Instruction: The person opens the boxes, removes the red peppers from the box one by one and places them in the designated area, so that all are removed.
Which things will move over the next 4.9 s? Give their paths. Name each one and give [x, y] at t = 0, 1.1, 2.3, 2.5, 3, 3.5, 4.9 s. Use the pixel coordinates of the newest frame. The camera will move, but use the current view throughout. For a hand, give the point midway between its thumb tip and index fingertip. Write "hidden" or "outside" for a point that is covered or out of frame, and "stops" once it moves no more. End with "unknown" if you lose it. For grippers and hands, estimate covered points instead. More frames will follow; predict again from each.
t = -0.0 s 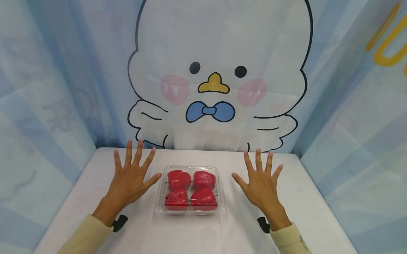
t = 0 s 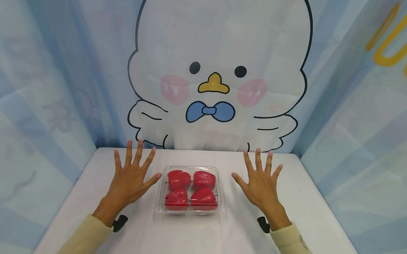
clear plastic clamshell box lid: [190, 188] [190, 188] [190, 188] [190, 187] [190, 186] [190, 184] [191, 176]

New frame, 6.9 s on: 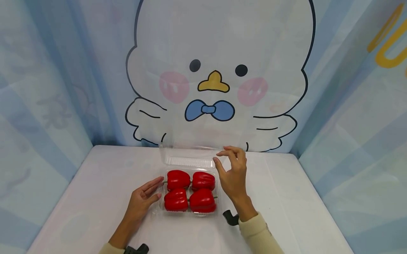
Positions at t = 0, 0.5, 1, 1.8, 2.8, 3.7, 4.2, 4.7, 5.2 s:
clear plastic clamshell box lid: [191, 155] [192, 151] [192, 148] [193, 145] [191, 147] stops
right hand: [217, 156] [220, 153] [222, 146] [220, 146] [217, 150] [212, 154] [209, 172] [203, 190] [199, 195]

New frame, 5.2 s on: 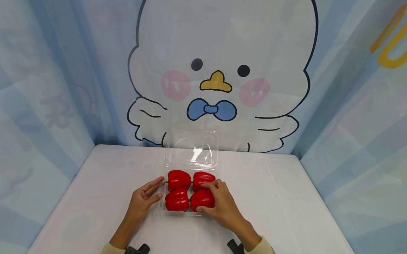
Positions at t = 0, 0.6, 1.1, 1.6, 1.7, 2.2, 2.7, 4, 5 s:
red bell pepper: [203, 200] [203, 200] [202, 201] [203, 201] [203, 201] [203, 201] [203, 198] [222, 184] [234, 181]
right hand: [201, 195] [200, 198] [202, 199] [203, 198] [203, 198] [204, 199] [206, 193] [225, 179] [238, 175]

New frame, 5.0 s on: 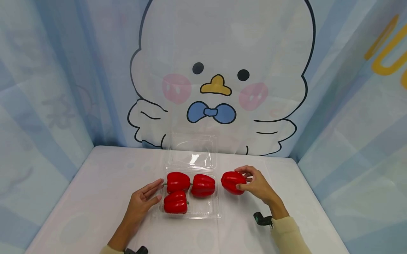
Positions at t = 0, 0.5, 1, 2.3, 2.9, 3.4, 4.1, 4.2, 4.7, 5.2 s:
right hand: [237, 177] [238, 178] [235, 179] [226, 173] [212, 176] [203, 181] [199, 184] [199, 184] [198, 183] [199, 181]

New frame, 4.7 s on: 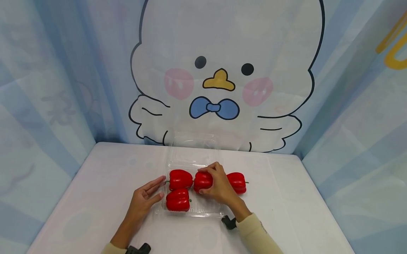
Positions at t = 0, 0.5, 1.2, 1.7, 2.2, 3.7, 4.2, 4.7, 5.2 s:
red bell pepper: [205, 182] [206, 180] [212, 177] [223, 176] [234, 181] [243, 203] [243, 206] [244, 209] [244, 210]
right hand: [200, 180] [201, 178] [208, 174] [218, 174] [230, 179] [239, 199] [239, 202] stops

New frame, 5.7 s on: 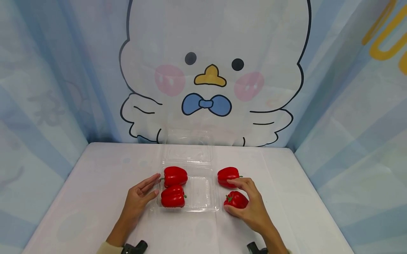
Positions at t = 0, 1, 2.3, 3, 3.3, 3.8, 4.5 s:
right hand: [226, 192] [192, 190] [174, 192] [173, 193] [174, 192] [175, 191] [179, 187]

